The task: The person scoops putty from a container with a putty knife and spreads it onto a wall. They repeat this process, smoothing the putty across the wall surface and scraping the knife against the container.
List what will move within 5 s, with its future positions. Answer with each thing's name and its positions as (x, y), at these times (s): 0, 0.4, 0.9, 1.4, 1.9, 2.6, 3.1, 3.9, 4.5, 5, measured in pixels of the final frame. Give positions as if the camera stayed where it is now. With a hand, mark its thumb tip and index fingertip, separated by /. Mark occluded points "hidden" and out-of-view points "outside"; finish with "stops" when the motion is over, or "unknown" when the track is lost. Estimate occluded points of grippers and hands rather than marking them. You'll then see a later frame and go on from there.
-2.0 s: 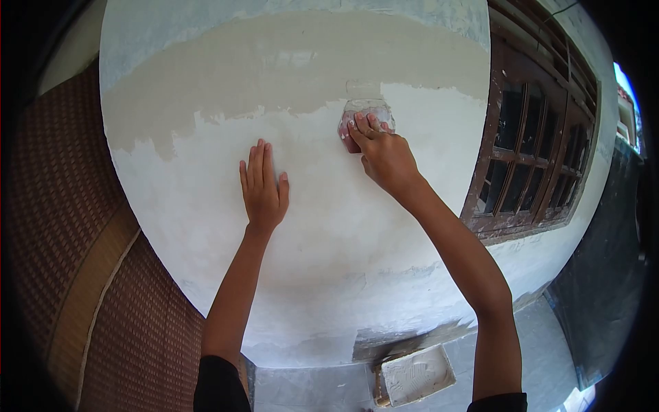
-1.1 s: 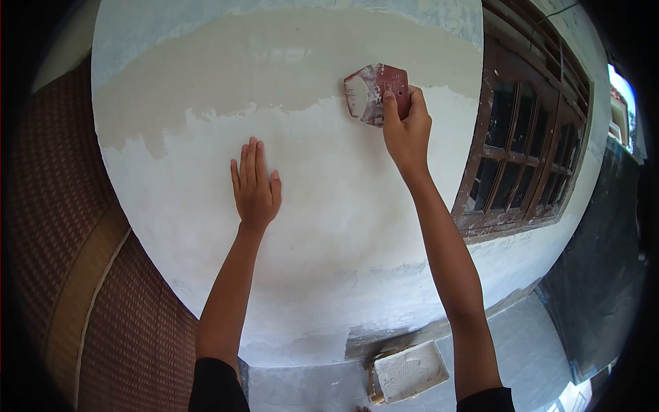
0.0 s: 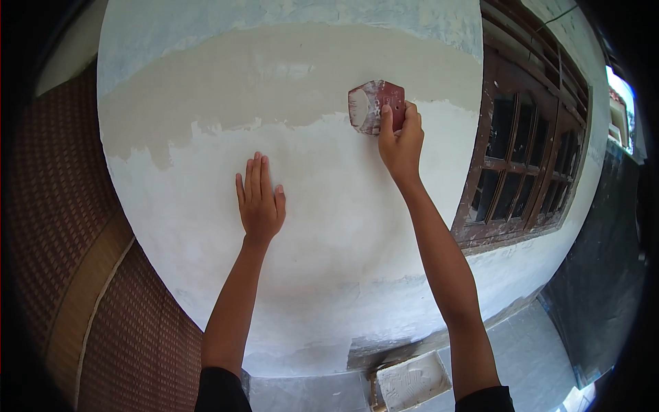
red putty knife: (376, 107) (409, 109) (424, 116) (425, 116) (422, 115) (377, 108) (375, 103) (367, 105) (408, 113) (382, 105)
right hand: (388, 108)/(395, 105) (416, 111)/(419, 111) (427, 116)/(429, 116) (429, 115)/(429, 116) (423, 115)/(423, 117) (391, 109)/(399, 107) (386, 106)/(395, 104) (382, 106)/(389, 106) (406, 111)/(411, 114) (389, 108)/(395, 108)

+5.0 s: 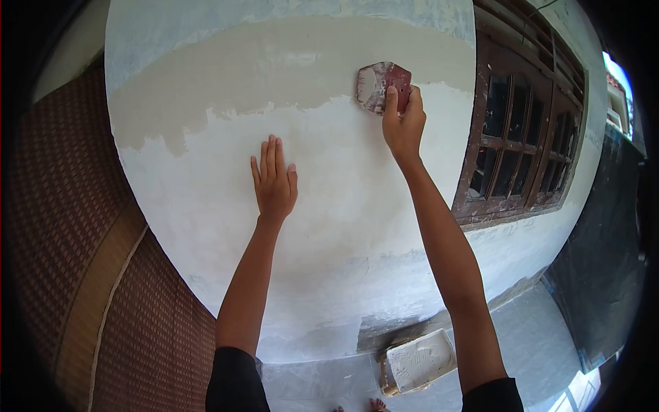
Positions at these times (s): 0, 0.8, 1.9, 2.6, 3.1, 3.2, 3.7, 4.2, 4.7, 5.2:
red putty knife: (383, 88) (380, 91) (414, 105) (463, 322) (458, 351) (453, 355) (432, 369) stops
left hand: (289, 166)/(278, 140) (289, 166)/(277, 140) (297, 201)/(286, 172) (375, 355)/(373, 348) (405, 391)/(401, 388) (404, 392)/(399, 389) (400, 389)/(391, 384) stops
right hand: (389, 90)/(395, 90) (390, 93)/(395, 94) (421, 107)/(423, 112) (469, 324)/(467, 321) (462, 349)/(460, 346) (457, 352)/(455, 349) (436, 367)/(433, 364) (432, 369)/(429, 368) stops

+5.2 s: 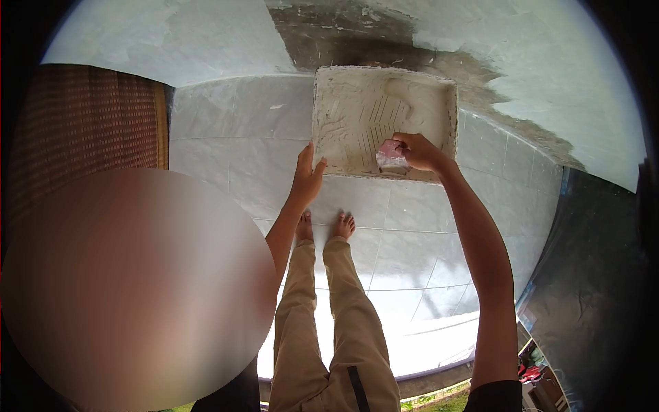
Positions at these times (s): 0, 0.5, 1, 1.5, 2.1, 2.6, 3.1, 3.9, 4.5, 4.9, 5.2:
red putty knife: (392, 156) (395, 155) (412, 151) (451, 138) hidden hidden hidden hidden hidden hidden hidden
left hand: (323, 161)/(310, 141) (323, 161)/(310, 141) (321, 157)/(310, 139) (294, 85)/(289, 62) unknown
right hand: (400, 151)/(391, 142) (401, 148)/(391, 141) (414, 143)/(408, 141) (466, 134)/(446, 117) unknown

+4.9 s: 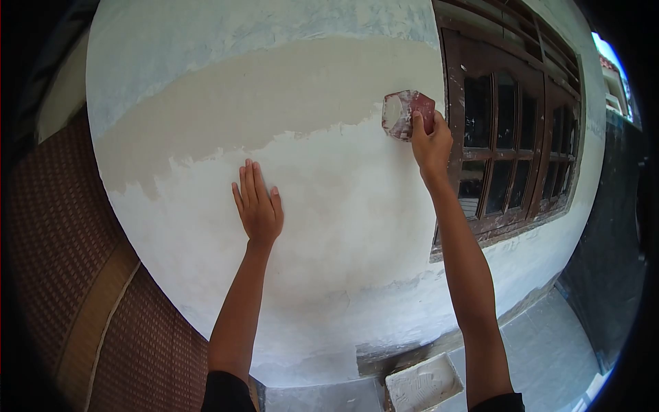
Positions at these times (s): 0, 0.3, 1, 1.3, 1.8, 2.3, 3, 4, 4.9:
red putty knife: (408, 114) (368, 112) (403, 113) (362, 114) (366, 112) (374, 113) (415, 113) (398, 113) (400, 114)
right hand: (414, 112)/(418, 113) (383, 107)/(386, 106) (409, 110)/(413, 111) (376, 109)/(381, 108) (380, 109)/(384, 108) (388, 110)/(392, 109) (420, 108)/(421, 109) (411, 110)/(413, 110) (408, 112)/(412, 111)

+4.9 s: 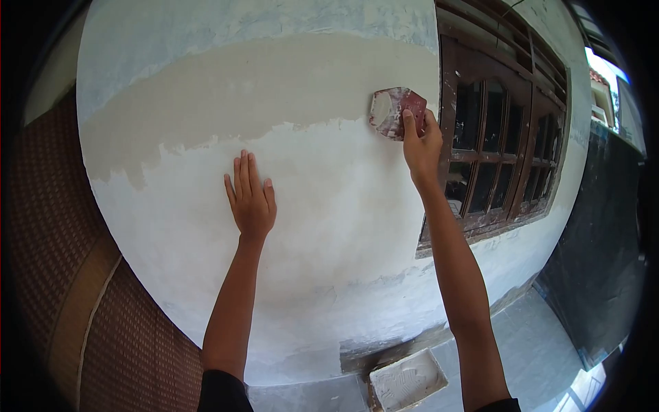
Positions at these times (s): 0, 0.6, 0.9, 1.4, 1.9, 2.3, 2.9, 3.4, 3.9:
red putty knife: (397, 113) (449, 209) (470, 294) (448, 362) (425, 380) (420, 385) (416, 392) (417, 391) (423, 380)
left hand: (264, 181)/(251, 155) (305, 240)/(292, 216) (362, 304)/(356, 292) (385, 391)/(381, 386) (384, 405)/(378, 401) stops
right hand: (406, 112)/(408, 111) (461, 209)/(457, 202) (477, 291)/(474, 287) (453, 358)/(449, 358) (429, 377)/(427, 375) (423, 382)/(422, 381) (419, 389)/(415, 388) (417, 389)/(414, 388) (422, 378)/(418, 379)

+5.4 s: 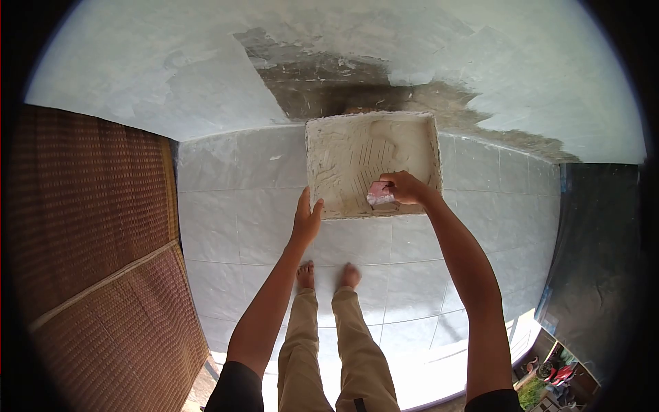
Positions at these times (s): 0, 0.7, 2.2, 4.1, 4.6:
red putty knife: (381, 193) (400, 183) hidden hidden hidden
right hand: (386, 190)/(379, 183) (402, 177)/(396, 174) unknown

